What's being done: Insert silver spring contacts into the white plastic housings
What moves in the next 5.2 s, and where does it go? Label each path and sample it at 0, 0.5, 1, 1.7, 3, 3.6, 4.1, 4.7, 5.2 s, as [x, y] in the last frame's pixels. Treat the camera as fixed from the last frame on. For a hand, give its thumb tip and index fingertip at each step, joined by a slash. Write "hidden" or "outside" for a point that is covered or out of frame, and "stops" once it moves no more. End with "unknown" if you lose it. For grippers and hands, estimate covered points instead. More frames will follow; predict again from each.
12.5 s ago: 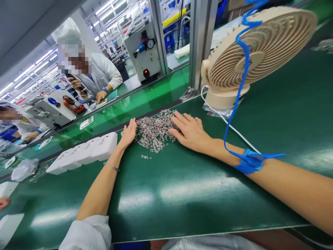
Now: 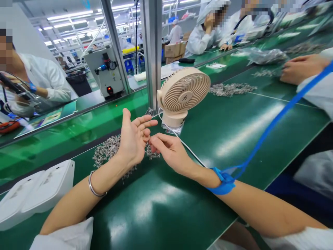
left hand: [122, 108]/[150, 117] [124, 104]/[154, 117] [122, 106]/[153, 110] [148, 133]/[156, 113] [196, 197]/[199, 204] [158, 157]/[168, 162] [148, 151]/[151, 146] [147, 153]/[149, 154] [149, 153]/[150, 155]
right hand: [151, 139]/[153, 150] [149, 143]/[150, 148] [149, 143]/[154, 147] [149, 142]/[155, 143] [146, 157]/[151, 149] [149, 145]/[148, 149] [151, 147]/[146, 149] [144, 149]/[148, 156] [141, 149]/[150, 156]

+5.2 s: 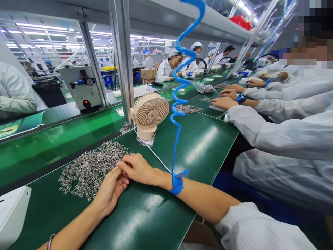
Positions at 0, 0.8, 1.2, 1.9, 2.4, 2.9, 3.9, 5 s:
right hand: [117, 164]/[126, 170] [123, 168]/[124, 170] [124, 167]/[122, 171] [125, 168]/[121, 173] [123, 164]/[119, 168] [124, 169]/[125, 171] [124, 167]/[122, 169] [123, 165]/[123, 168]

